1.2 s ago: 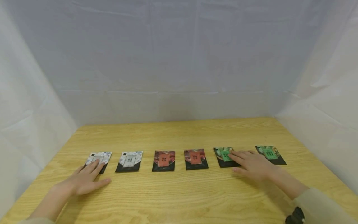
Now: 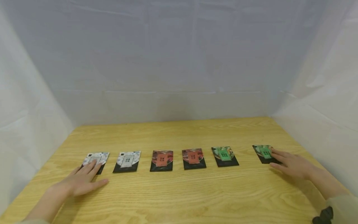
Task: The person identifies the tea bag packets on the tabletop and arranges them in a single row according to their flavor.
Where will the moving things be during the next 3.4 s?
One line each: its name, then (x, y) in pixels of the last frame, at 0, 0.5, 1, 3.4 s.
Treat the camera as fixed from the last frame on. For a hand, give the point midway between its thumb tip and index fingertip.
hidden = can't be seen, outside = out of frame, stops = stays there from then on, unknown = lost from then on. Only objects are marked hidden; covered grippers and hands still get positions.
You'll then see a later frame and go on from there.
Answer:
green and black tea bag packet: (267, 154) (267, 154) (264, 152) (255, 155)
right hand: (262, 158) (262, 158) (259, 157) (251, 161)

